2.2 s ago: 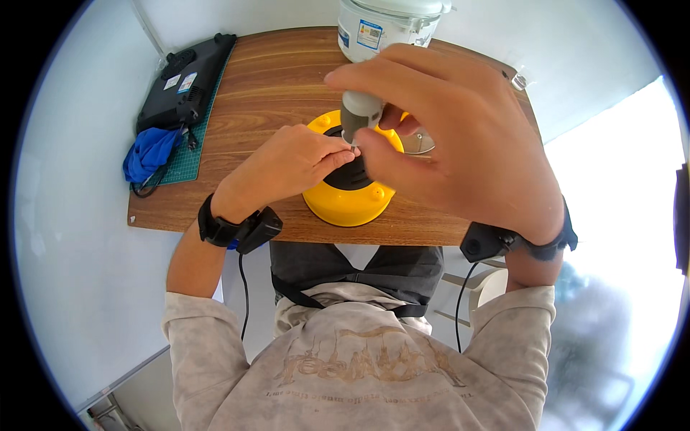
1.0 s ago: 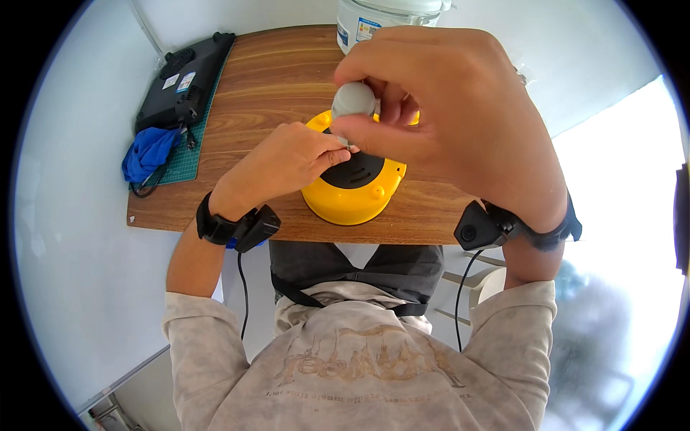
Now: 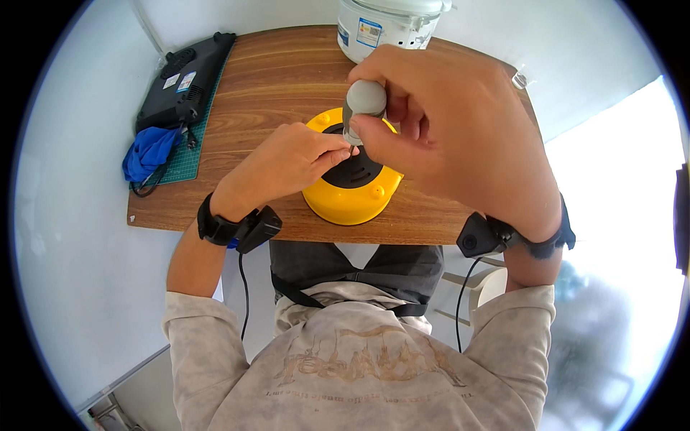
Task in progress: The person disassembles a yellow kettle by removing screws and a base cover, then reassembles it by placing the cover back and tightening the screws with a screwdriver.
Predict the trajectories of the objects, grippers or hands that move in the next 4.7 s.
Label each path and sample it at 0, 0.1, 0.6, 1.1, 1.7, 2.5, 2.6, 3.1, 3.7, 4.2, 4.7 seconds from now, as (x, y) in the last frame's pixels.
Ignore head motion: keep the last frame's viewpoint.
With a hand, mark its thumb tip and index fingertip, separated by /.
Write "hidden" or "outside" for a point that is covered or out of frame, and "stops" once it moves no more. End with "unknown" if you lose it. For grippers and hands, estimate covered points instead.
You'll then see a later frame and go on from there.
grey-handled screwdriver: (362, 111) (369, 108) (375, 106) (383, 115) (364, 116) (365, 114) (353, 109) (380, 110) (421, 107) (484, 142) (485, 158)
left hand: (345, 155)/(346, 151) (345, 154)/(347, 151) (345, 154)/(349, 148) (339, 160)/(344, 149) (339, 153)/(343, 146) (349, 152)/(352, 145) (345, 156)/(346, 150) (344, 154)/(350, 148) (342, 162)/(346, 146) (345, 183)/(344, 159) (346, 185)/(344, 150)
right hand: (353, 129)/(373, 96) (356, 118)/(389, 96) (344, 116)/(389, 90) (352, 134)/(388, 94) (338, 143)/(347, 96) (322, 125)/(358, 87) (333, 131)/(356, 94) (348, 114)/(398, 90) (422, 79)/(446, 83) (498, 112)/(509, 127) (499, 132)/(504, 143)

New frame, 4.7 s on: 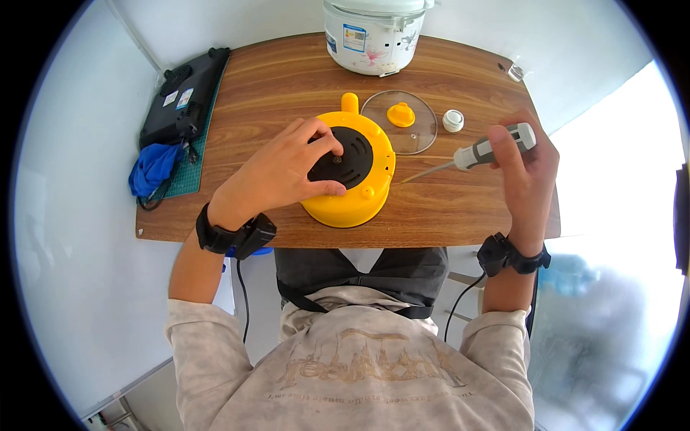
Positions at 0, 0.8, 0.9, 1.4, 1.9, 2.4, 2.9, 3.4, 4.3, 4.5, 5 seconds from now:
grey-handled screwdriver: (472, 155) (482, 187) (465, 187) (428, 194) (437, 208) (436, 200) (459, 185) stops
yellow kettle with black base: (344, 171) (344, 171) (344, 171) (344, 171) (344, 171) (344, 171) (344, 171) (344, 171) (344, 171) (318, 163) (308, 162)
left hand: (337, 191)/(334, 157) (331, 211)/(337, 156) (332, 212)/(338, 153) (334, 212)/(338, 147) (332, 211)/(337, 146) (333, 211)/(336, 155) (334, 206)/(325, 158) (305, 199)/(283, 149) (267, 137)/(277, 145) (275, 137)/(288, 152) (256, 141)/(279, 150)
right hand: (484, 126)/(493, 138) (510, 174)/(507, 175) (498, 179)/(503, 174) (440, 205)/(468, 190) (452, 222)/(461, 207) (454, 219)/(462, 202) (472, 199)/(475, 185) (467, 197)/(469, 182) (400, 157)/(398, 147) (390, 139)/(382, 148) (389, 134)/(377, 138)

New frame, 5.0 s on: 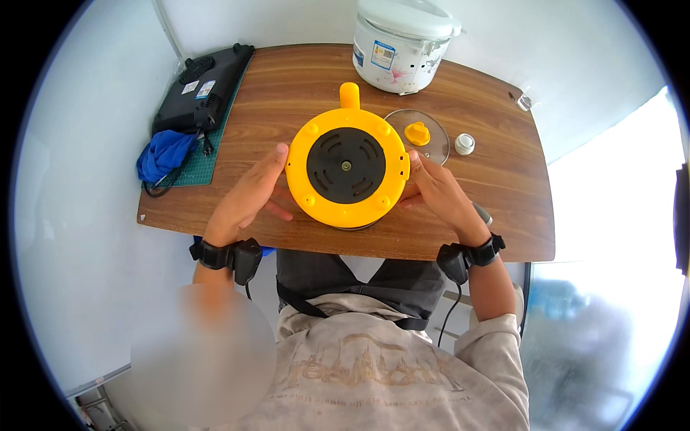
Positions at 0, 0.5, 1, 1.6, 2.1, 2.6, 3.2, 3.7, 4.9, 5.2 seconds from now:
grey-handled screwdriver: (481, 212) (481, 212) (481, 212) (481, 212) (481, 212) (465, 194) (476, 153) (380, 120) (364, 121) (359, 120)
yellow kettle with black base: (347, 169) (352, 175) (350, 179) stops
left hand: (284, 142)/(301, 154) (294, 149)/(302, 158) (301, 152)/(303, 161) (337, 176)/(339, 169) (340, 179)/(344, 173) (342, 189)/(346, 174) stops
right hand: (410, 153)/(395, 155) (408, 161)/(392, 167) (407, 164)/(392, 172) (487, 192)/(491, 184) (483, 199)/(487, 191) (481, 225)/(486, 210) (518, 185)/(523, 167) (424, 117)/(417, 86) (364, 107)/(351, 69) (368, 111)/(358, 62)

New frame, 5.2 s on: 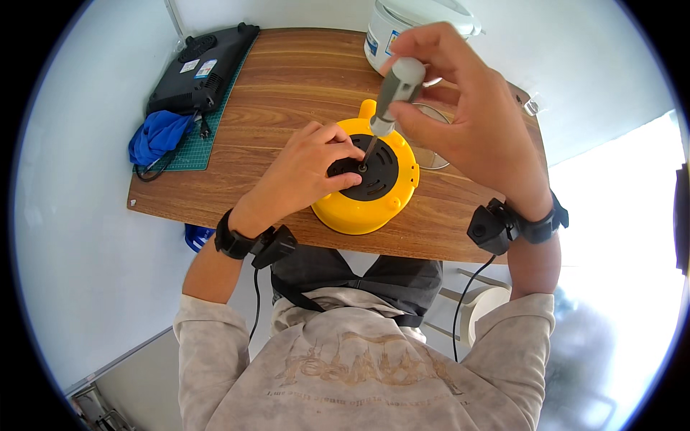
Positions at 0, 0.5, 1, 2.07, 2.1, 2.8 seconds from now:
left hand: (353, 179)/(355, 161) (359, 166)/(361, 158) (362, 166)/(358, 158) (356, 167)/(357, 159) stops
right hand: (397, 105)/(391, 51) (383, 97)/(384, 41) (394, 118)/(382, 60) (400, 110)/(390, 58) (402, 111)/(392, 60) (399, 115)/(386, 70)

